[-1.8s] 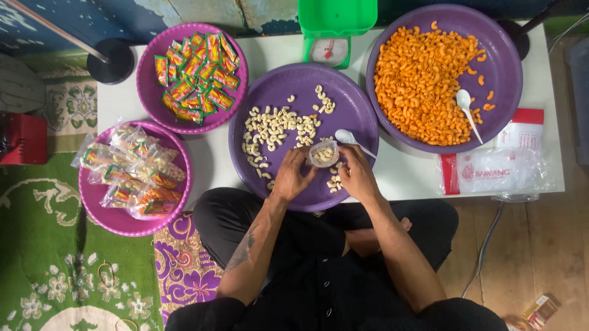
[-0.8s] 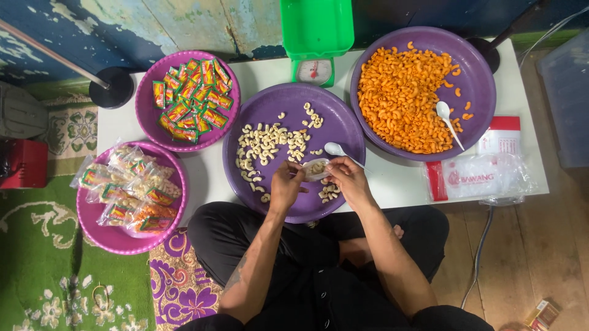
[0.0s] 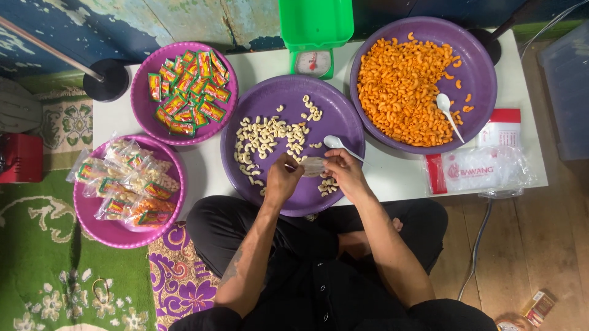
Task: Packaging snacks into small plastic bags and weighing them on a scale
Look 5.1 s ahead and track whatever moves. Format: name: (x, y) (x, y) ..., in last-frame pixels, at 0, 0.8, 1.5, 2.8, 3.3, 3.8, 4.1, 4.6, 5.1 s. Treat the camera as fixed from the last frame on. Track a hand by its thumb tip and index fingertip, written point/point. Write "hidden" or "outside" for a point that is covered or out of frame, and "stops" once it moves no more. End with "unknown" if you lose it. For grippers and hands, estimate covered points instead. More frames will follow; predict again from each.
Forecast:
small clear plastic bag of pale macaroni snacks: (313, 166) (310, 168) (313, 167) (312, 170) (312, 171) (306, 168) (299, 169) (291, 172) (293, 171)
left hand: (303, 169)/(299, 167) (293, 165)/(298, 154) (310, 181)/(299, 170) (305, 182)/(299, 173) (308, 183)/(299, 171) (311, 180)/(309, 163) (288, 159)/(295, 149) (288, 149)/(297, 156) (290, 150)/(298, 157)
right hand: (323, 162)/(325, 154) (318, 178)/(313, 158) (316, 178)/(315, 161) (319, 180)/(319, 163) (319, 181)/(316, 162) (313, 174)/(316, 174) (306, 169)/(307, 166) (294, 187)/(293, 180) (296, 182)/(294, 177)

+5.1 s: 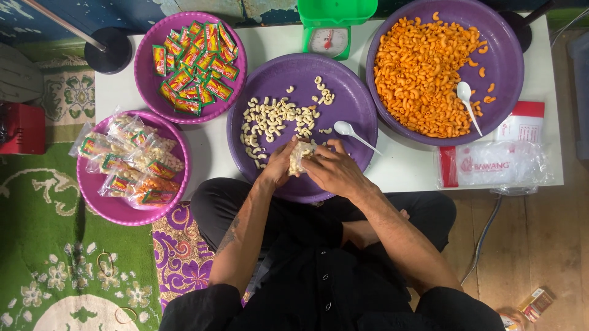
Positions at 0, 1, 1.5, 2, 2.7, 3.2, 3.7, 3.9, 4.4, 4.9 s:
small clear plastic bag of pale macaroni snacks: (300, 156) (305, 148) (302, 146) (302, 137) (302, 139) (302, 145) (306, 146) (306, 146) (307, 145) (303, 142)
white plastic spoon: (352, 134) (322, 102) (298, 107) (319, 109) (317, 126) (305, 138) (323, 93) (308, 77) (286, 98) (294, 102)
left hand: (298, 134)/(306, 141) (285, 128)/(296, 135) (281, 128)/(292, 135) (282, 129)/(289, 130) (284, 129)/(293, 133) (287, 131)/(297, 141) (290, 136)/(302, 143) (291, 137)/(303, 143) (292, 132)/(306, 140) (288, 131)/(299, 137)
right hand: (303, 167)/(301, 162) (337, 107)/(337, 108) (308, 108)/(310, 110) (334, 115)/(332, 112) (338, 127)/(336, 127) (328, 136)/(321, 137) (335, 96)/(336, 94) (321, 81)/(323, 81) (300, 101)/(301, 102) (309, 104)/(307, 102)

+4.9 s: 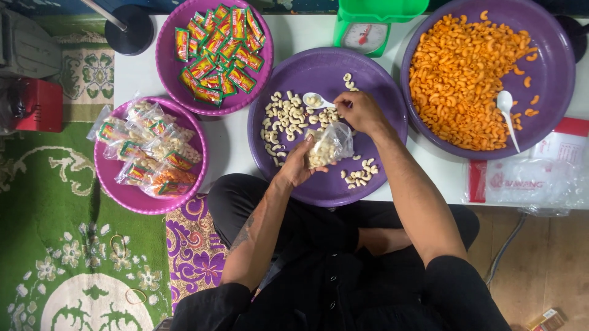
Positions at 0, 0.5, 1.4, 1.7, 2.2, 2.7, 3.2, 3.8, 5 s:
small clear plastic bag of pale macaroni snacks: (328, 146) (326, 133) (335, 149) (337, 150) (281, 142) (286, 149) (294, 161) (295, 165) (301, 143)
white plastic spoon: (321, 103) (369, 114) (354, 150) (353, 151) (366, 178) (370, 169) (343, 137) (340, 138) (346, 119)
left hand: (313, 134)/(323, 140) (319, 134)/(323, 132) (317, 134)/(332, 143) (321, 137)/(330, 143) (262, 145)/(281, 143) (267, 147)/(285, 143) (273, 157)/(294, 154) (274, 160)/(295, 159) (280, 142)/(295, 140)
right hand: (336, 105)/(334, 103) (389, 120)/(385, 114) (373, 151)/(369, 149) (370, 152)/(369, 150) (382, 175)/(385, 177) (385, 166)/(388, 166) (362, 138)/(364, 135) (352, 141)/(354, 138) (356, 123)/(359, 124)

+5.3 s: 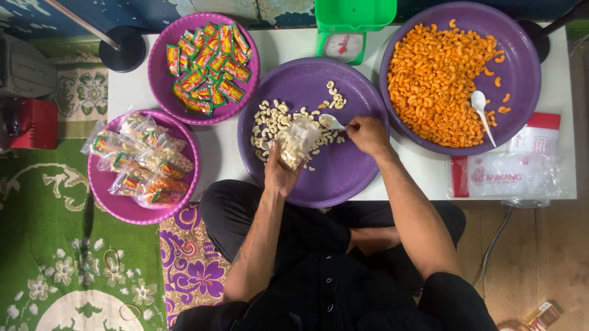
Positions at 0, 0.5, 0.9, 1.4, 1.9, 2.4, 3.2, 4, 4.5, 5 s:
small clear plastic bag of pale macaroni snacks: (297, 142) (321, 137) (316, 140) (313, 148) (320, 152) (321, 154) (318, 153) (319, 146) (279, 129) (286, 129)
white plastic spoon: (335, 124) (355, 114) (339, 128) (334, 140) (337, 145) (337, 144) (338, 148) (325, 155) (356, 119) (327, 130)
left hand: (274, 141)/(287, 139) (298, 134)/(313, 131) (295, 129)/(312, 136) (297, 132)/(311, 143) (308, 139)/(316, 145) (307, 140)/(317, 144) (300, 136)/(318, 142) (304, 137)/(312, 140) (257, 127)/(268, 130) (261, 127)/(280, 125)
right hand: (347, 128)/(347, 127) (371, 122)/(372, 120) (357, 133)/(356, 130) (351, 140)/(349, 137) (354, 145)/(354, 143) (353, 145)/(354, 144) (355, 152)/(353, 147) (328, 164)/(325, 148) (364, 133)/(366, 137) (338, 138)/(340, 139)

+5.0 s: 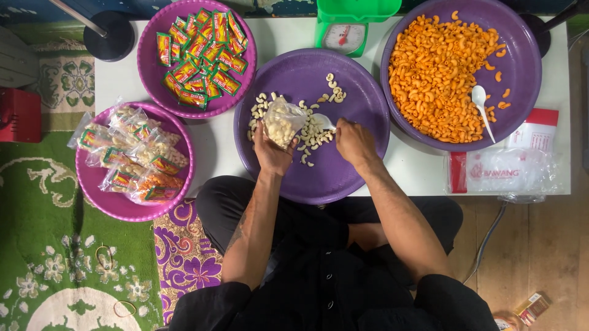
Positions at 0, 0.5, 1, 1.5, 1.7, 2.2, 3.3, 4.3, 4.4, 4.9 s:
small clear plastic bag of pale macaroni snacks: (283, 122) (294, 120) (310, 128) (314, 136) (312, 138) (313, 144) (272, 106) (273, 104) (273, 103) (277, 104)
white plastic spoon: (326, 124) (338, 116) (328, 121) (325, 135) (328, 134) (330, 132) (344, 99) (302, 120) (303, 118) (330, 118)
left hand: (258, 121)/(278, 118) (275, 122)/(287, 121) (292, 125)/(300, 125) (295, 127)/(312, 134) (292, 127)/(313, 134) (295, 128)/(318, 141) (241, 104)/(263, 102) (252, 105)/(267, 102) stops
right hand: (336, 132)/(338, 133) (350, 130)/(348, 127) (345, 127)/(344, 126) (342, 136)/(339, 131) (345, 134)/(343, 131) (347, 131)/(346, 132) (361, 109)/(361, 104) (314, 121)/(313, 120) (317, 121)/(316, 119) (344, 122)/(344, 123)

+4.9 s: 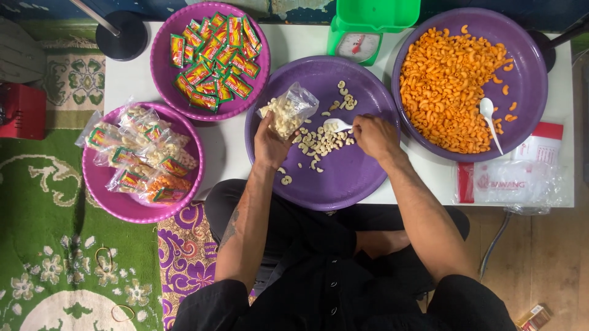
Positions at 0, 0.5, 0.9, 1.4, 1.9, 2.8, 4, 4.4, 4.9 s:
small clear plastic bag of pale macaroni snacks: (291, 110) (295, 111) (309, 117) (311, 125) (311, 134) (312, 137) (314, 128) (297, 107) (287, 104)
white plastic spoon: (340, 126) (335, 127) (365, 104) (332, 109) (323, 125) (318, 143) (329, 89) (362, 87) (338, 123)
left hand: (269, 111)/(282, 109) (279, 110)/(288, 109) (294, 118)/(298, 116) (288, 117)/(303, 122) (291, 116)/(317, 129) (297, 117)/(317, 126) (303, 124)/(305, 118) (278, 112)/(289, 109) (269, 112)/(282, 109)
right hand: (355, 130)/(354, 131) (350, 132)/(351, 130) (383, 113)/(384, 109) (351, 116)/(350, 112) (343, 124)/(342, 124) (337, 140)/(337, 140) (331, 113)/(332, 102) (364, 105)/(369, 106) (349, 133)/(352, 132)

